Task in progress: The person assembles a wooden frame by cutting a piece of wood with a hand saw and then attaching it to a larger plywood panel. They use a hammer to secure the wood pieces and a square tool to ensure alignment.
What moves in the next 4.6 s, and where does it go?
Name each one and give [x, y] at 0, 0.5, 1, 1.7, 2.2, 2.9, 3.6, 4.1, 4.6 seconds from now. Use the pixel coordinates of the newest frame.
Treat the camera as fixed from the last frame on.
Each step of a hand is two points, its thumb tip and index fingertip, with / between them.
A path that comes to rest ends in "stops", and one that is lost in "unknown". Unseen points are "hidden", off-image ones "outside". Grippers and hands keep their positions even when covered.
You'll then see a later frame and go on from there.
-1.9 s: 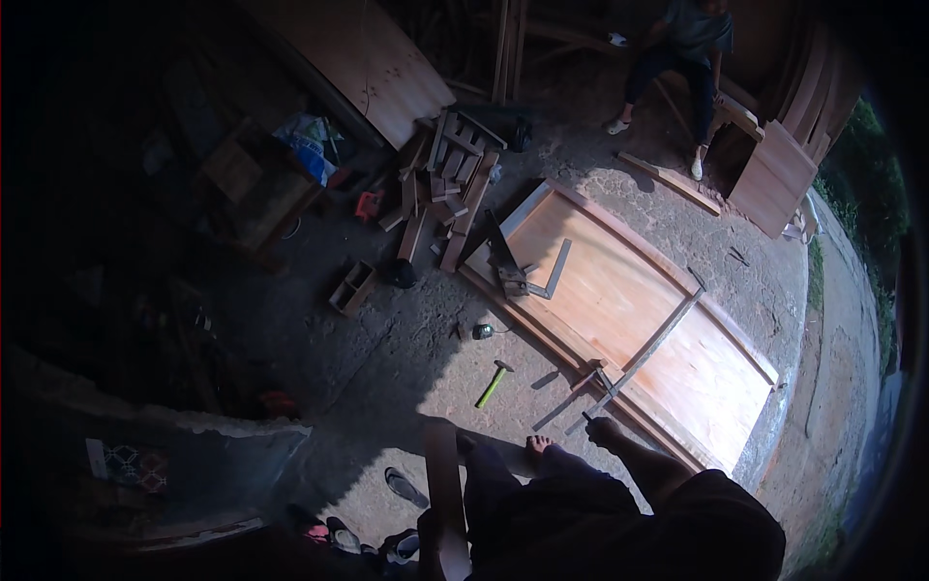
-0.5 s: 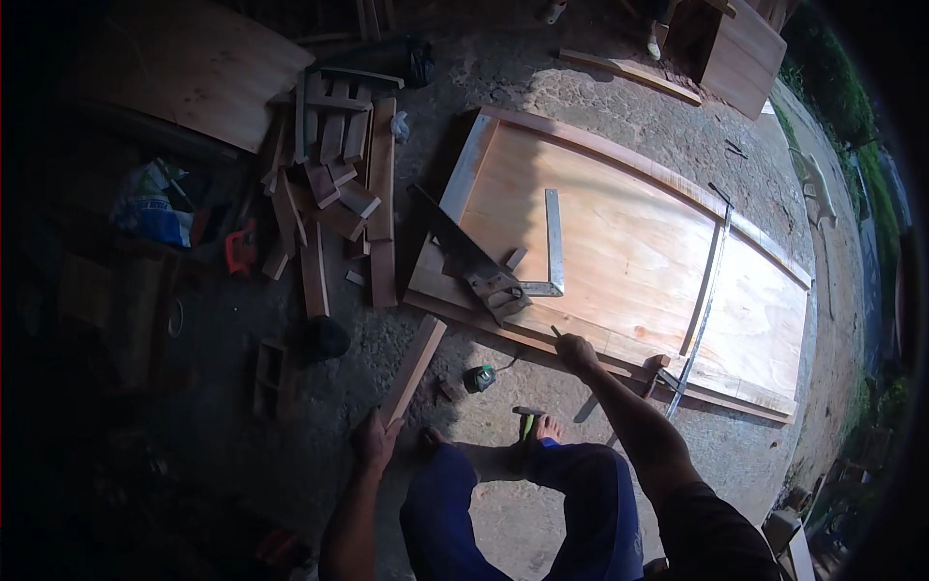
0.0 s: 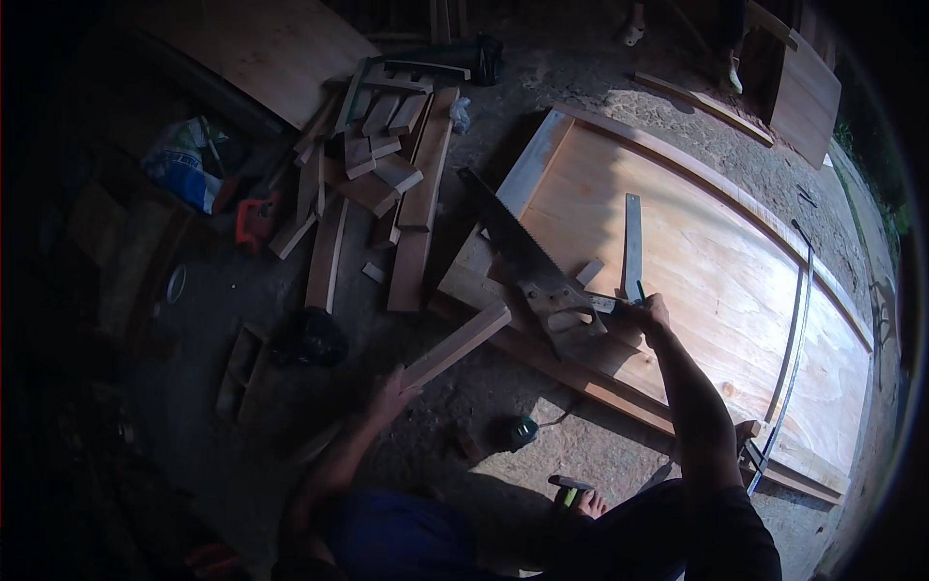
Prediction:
long wooden board: [399, 386] [404, 388] [387, 406] [389, 406] [391, 403] [391, 402] [393, 401] [394, 401] [395, 376]
metal try square: [633, 261] [637, 206] [455, 289] [452, 290] [455, 288] [449, 292] [448, 293] [450, 294] [522, 247]
green pencil: [642, 293] [663, 239] [512, 317] [505, 318] [505, 317] [502, 310] [501, 310] hidden hidden
left hand: [422, 391]/[404, 374] [457, 358]/[442, 325] [481, 378]/[466, 323] [479, 374]/[475, 328] [481, 374]/[477, 327] [484, 374]/[481, 324] [485, 374]/[485, 324] [488, 366]/[478, 317] [462, 318]/[461, 304]
right hand: [620, 297]/[641, 304] [641, 240]/[641, 252] [490, 331]/[489, 344] [486, 336]/[487, 349] [487, 337]/[487, 347] [511, 325]/[506, 313] [508, 324]/[505, 313] [501, 326]/[496, 331] [560, 254]/[565, 239]

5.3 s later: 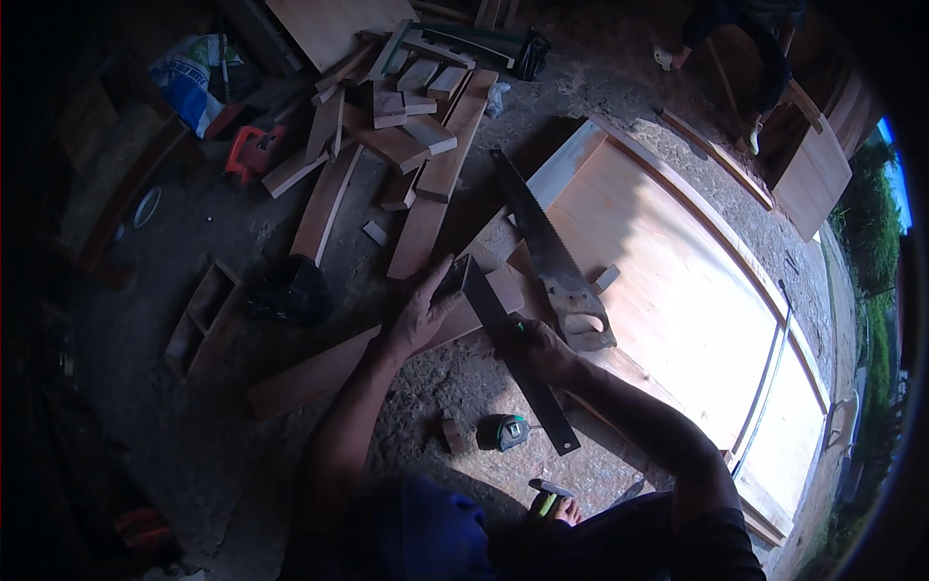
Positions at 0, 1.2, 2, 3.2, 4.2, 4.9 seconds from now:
long wooden board: [377, 349] [391, 332] [386, 339] [387, 342] [390, 373] [432, 342]
metal try square: [493, 322] [499, 314] [501, 316] [500, 315] [672, 328] [660, 336]
green pencil: [520, 328] [596, 316] [524, 292] [538, 346] [681, 366] [675, 369]
left hand: [465, 299]/[450, 260] [467, 310]/[443, 283] [464, 307]/[444, 281] [464, 299]/[446, 273] [484, 339]/[463, 317] [494, 333]/[487, 316]
right hand: [501, 335]/[495, 341] [615, 294]/[610, 308] [526, 310]/[527, 288] [550, 377]/[545, 368] [672, 361]/[670, 366] [576, 361]/[567, 331]

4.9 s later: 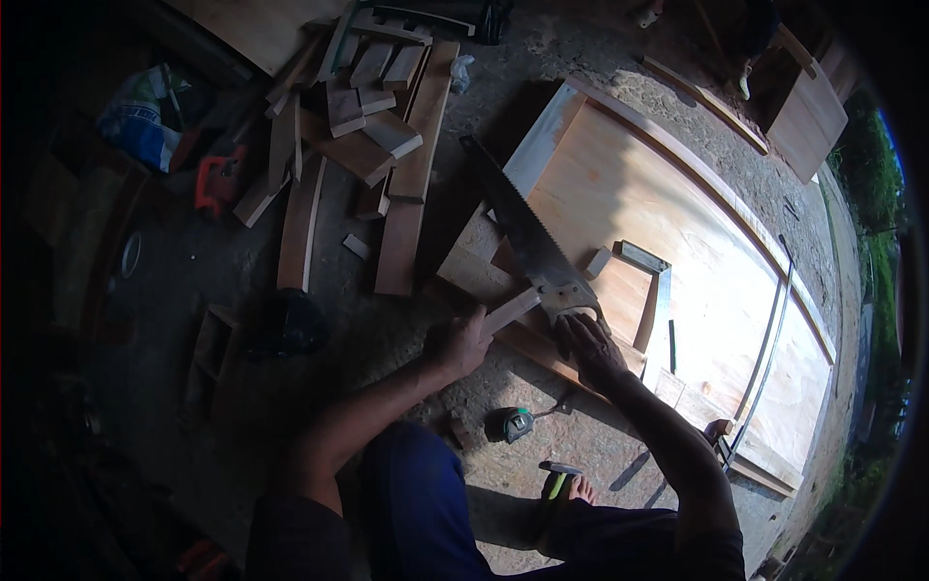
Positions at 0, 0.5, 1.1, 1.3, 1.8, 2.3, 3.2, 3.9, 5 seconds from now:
long wooden board: [428, 353] [421, 356] [406, 356] [395, 361] [395, 350] stops
hand saw: [534, 244] [528, 241] [564, 240] [568, 241] [577, 352] [573, 358] [573, 370] [558, 330] [589, 393]
left hand: [487, 335]/[479, 319] [489, 328]/[479, 307] [494, 308]/[471, 280] [487, 304]/[464, 279] [489, 280]/[459, 267] [495, 263]/[477, 273] [488, 262]/[467, 274] [505, 264]/[480, 276] [486, 291]/[461, 275]
right hand: [571, 351]/[559, 325] [562, 343]/[554, 325] [595, 312]/[598, 294] [634, 360]/[636, 334] [621, 446]/[630, 414] [612, 454]/[622, 424] [619, 472]/[627, 447] [599, 425]/[606, 393] [637, 489]/[646, 466]

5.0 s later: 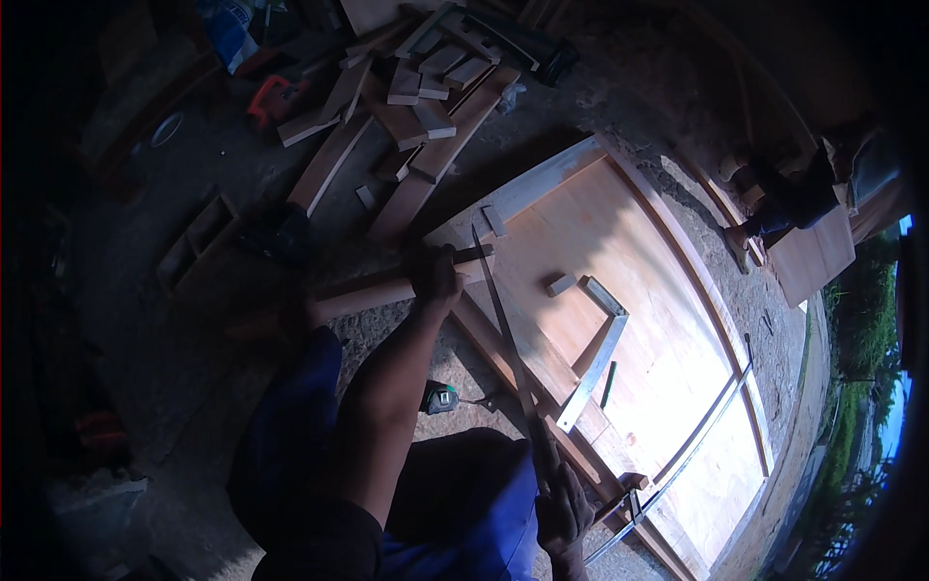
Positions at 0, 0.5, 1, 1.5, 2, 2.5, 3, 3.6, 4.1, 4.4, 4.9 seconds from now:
hand saw: [520, 375] [519, 380] [521, 375] [521, 372] [521, 375] [514, 367] [516, 361] [519, 381] [516, 380] [496, 293] [503, 292]
right hand: [539, 484]/[552, 457] [538, 484]/[553, 457] [532, 483]/[549, 454] [537, 478]/[556, 447] [536, 475]/[555, 442] [535, 471]/[549, 437] [535, 458]/[544, 423] [538, 475]/[548, 440] [535, 481]/[546, 447] [507, 373]/[520, 329] [505, 365]/[517, 322]

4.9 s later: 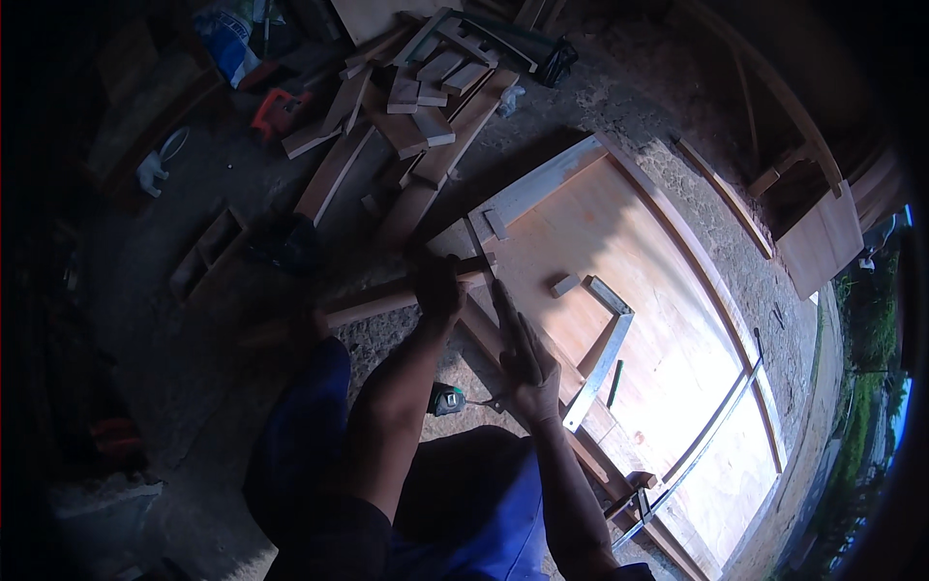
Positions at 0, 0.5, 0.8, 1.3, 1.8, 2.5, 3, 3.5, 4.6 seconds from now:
hand saw: [499, 293] [501, 294] [514, 343] [509, 346] [509, 344] [491, 276] [493, 279] [492, 280] [505, 311]
right hand: [505, 367]/[514, 323] [507, 370]/[520, 328] [527, 418]/[535, 378] [531, 428]/[538, 388] [528, 427]/[533, 385] [502, 351]/[512, 307] [503, 349]/[511, 308] [505, 349]/[512, 308] [514, 394]/[523, 352]

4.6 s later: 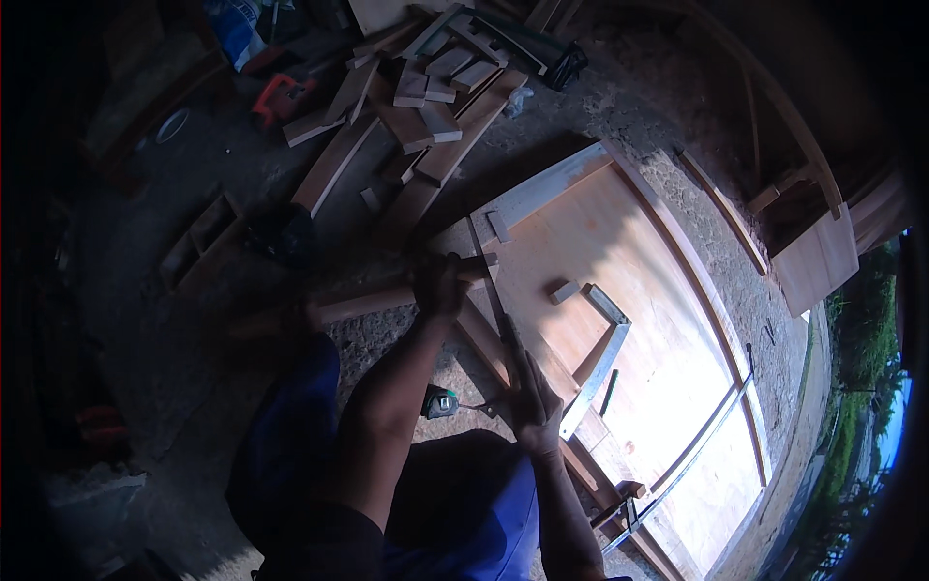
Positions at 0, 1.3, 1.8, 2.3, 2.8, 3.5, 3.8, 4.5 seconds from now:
hand saw: [505, 317] [510, 341] [504, 301] [520, 388] [519, 393] [502, 296] [515, 393] [506, 293]
left hand: [461, 282]/[456, 264] [465, 285]/[457, 268] [474, 284]/[465, 269] [477, 281]/[468, 264] [470, 286]/[461, 264] [477, 287]/[466, 265] [471, 283]/[458, 259] [483, 287]/[471, 265]
right hand: [511, 402]/[522, 359] [520, 424]/[529, 389] [502, 361]/[515, 323] [535, 480]/[547, 448] [533, 481]/[541, 447] [509, 372]/[524, 333] [531, 479]/[540, 446] [509, 366]/[525, 331]

